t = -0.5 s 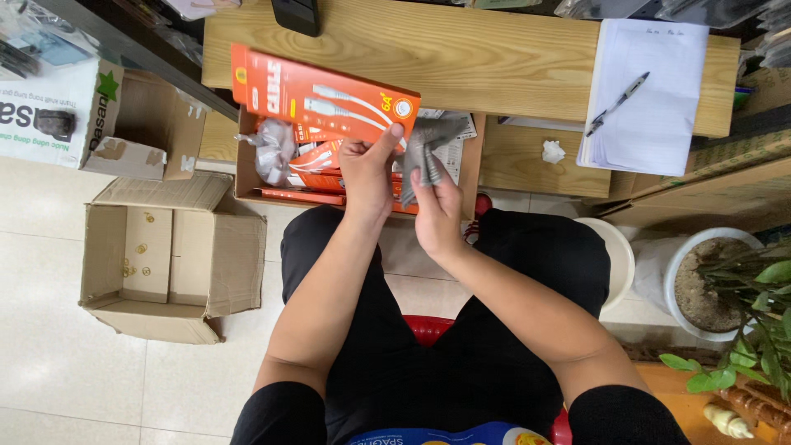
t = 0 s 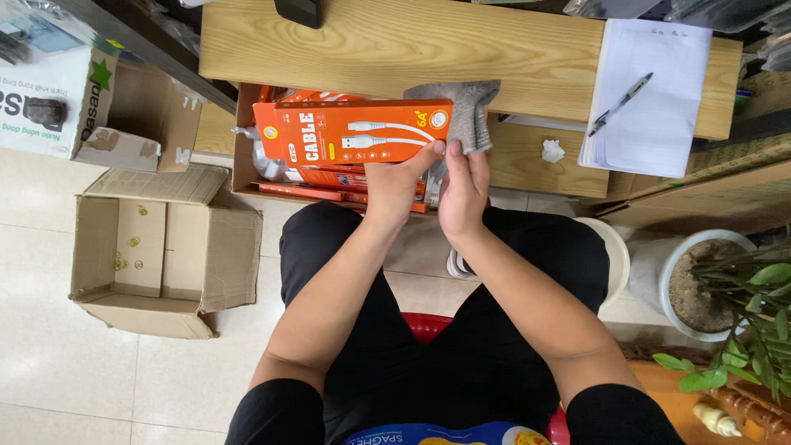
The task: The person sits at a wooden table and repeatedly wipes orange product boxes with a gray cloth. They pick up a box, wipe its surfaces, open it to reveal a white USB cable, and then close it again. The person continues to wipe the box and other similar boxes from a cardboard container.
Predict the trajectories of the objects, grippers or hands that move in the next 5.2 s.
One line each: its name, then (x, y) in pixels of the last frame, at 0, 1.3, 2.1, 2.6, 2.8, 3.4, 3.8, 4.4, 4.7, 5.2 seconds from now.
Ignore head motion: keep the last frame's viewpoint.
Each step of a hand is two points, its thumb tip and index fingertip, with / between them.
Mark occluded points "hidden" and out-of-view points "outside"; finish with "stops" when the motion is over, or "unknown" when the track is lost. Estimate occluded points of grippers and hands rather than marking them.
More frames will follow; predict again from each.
orange USB cable box: (353, 131) (354, 111) (418, 69) (411, 66) (411, 63) (401, 63) (476, 143) (443, 96) (419, 81) (429, 68)
gray cloth: (462, 111) (453, 132) (488, 147) (496, 116) (456, 112) (409, 138) (522, 60) (547, 100) (511, 165) (467, 195)
left hand: (452, 144)/(424, 120) (436, 144)/(420, 128) (437, 159)/(431, 139) (429, 157)/(421, 132) (425, 149)/(416, 125) (364, 124)/(418, 118) (450, 165)/(476, 157) (416, 138)/(443, 126) (392, 126)/(424, 120) (421, 137)/(418, 120)
right hand: (450, 145)/(451, 118) (468, 140)/(458, 125) (510, 121)/(508, 122) (524, 107)/(518, 112) (436, 173)/(432, 164) (392, 207)/(378, 166) (499, 118)/(507, 77) (604, 85)/(580, 82) (497, 113)/(494, 124) (432, 156)/(439, 160)

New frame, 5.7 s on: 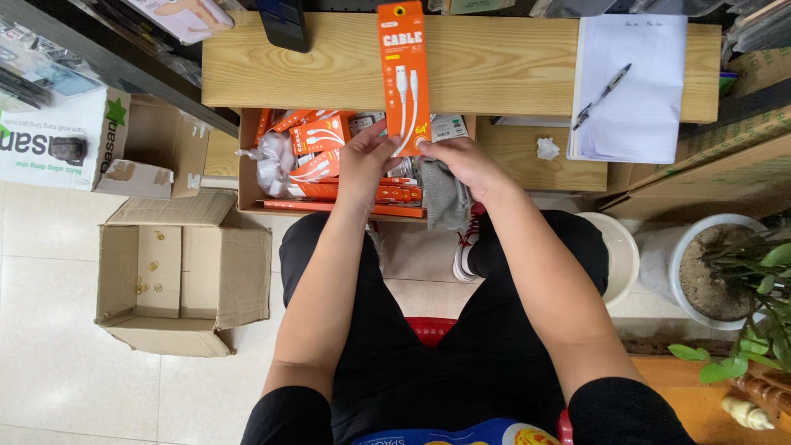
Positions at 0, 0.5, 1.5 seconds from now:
orange USB cable box: (404, 79) (443, 74) (429, 73)
gray cloth: (444, 193) (451, 167) (441, 169)
left hand: (401, 142)/(389, 131) (412, 156)/(399, 141) (421, 175)/(407, 161)
right hand: (413, 152)/(418, 161) (443, 129)/(445, 140) (422, 128)/(426, 141)

